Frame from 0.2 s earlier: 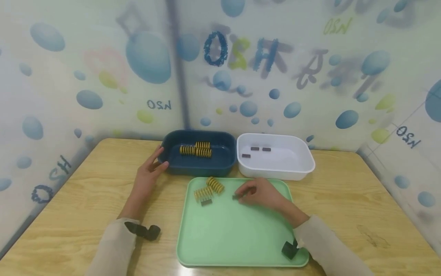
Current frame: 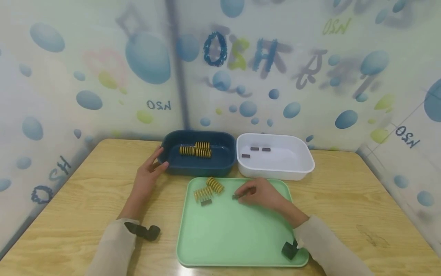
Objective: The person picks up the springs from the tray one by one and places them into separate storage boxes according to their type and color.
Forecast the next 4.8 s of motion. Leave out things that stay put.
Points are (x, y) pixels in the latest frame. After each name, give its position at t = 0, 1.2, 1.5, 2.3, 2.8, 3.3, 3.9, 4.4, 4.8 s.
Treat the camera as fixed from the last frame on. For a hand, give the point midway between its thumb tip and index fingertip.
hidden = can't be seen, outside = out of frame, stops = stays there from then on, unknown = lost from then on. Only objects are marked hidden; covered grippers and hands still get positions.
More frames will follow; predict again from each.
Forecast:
small dark brown spring: (236, 197) (236, 195) (240, 186) (253, 166) (259, 157) (257, 152) (258, 150) (257, 153) (257, 157)
right hand: (234, 198) (233, 197) (237, 188) (251, 169) (256, 160) (254, 154) (256, 152) (255, 155) (256, 157)

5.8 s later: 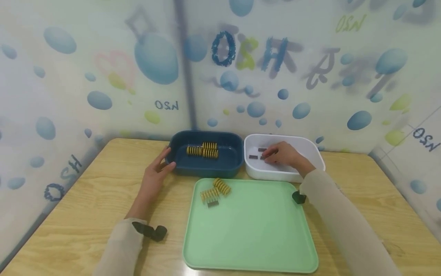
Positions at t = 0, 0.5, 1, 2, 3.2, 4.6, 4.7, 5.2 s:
right hand: (261, 158) (261, 157) (262, 157) (263, 148) (231, 171) (221, 188) stops

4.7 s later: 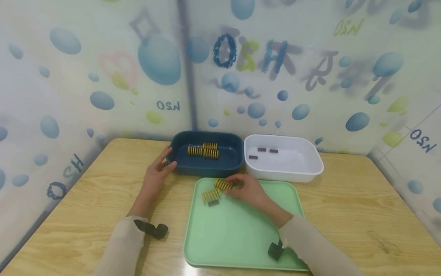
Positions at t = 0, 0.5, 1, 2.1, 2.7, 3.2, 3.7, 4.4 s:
yellow coil spring: (224, 186) (226, 187) (225, 187) (225, 185) (218, 174) (207, 162) (201, 158) (197, 156)
right hand: (221, 187) (223, 188) (222, 189) (221, 187) (215, 176) (204, 164) (198, 159) (194, 157)

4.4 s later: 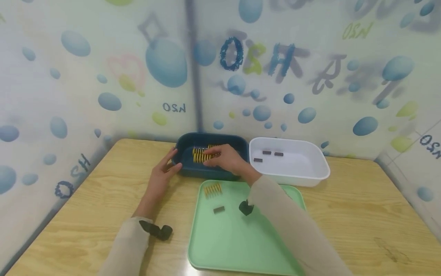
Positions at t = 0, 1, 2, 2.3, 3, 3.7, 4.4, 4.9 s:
right hand: (199, 159) (199, 159) (196, 160) (196, 160) (197, 158) (202, 154) (214, 160) (217, 175)

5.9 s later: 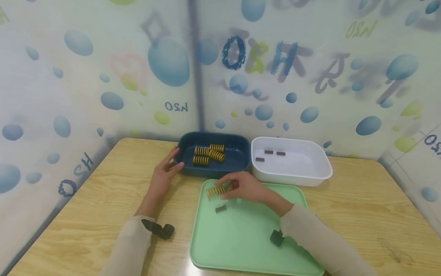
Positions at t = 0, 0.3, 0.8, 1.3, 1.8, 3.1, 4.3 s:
yellow coil spring: (216, 192) (217, 193) (217, 194) (217, 195) (217, 191) (213, 178) (214, 155)
right hand: (215, 193) (214, 195) (213, 196) (213, 196) (213, 193) (210, 180) (209, 156)

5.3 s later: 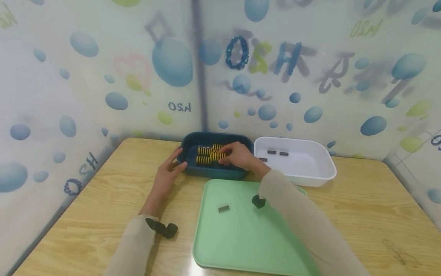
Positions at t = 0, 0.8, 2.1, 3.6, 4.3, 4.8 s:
right hand: (215, 158) (216, 159) (216, 159) (217, 155) (215, 182) (218, 202)

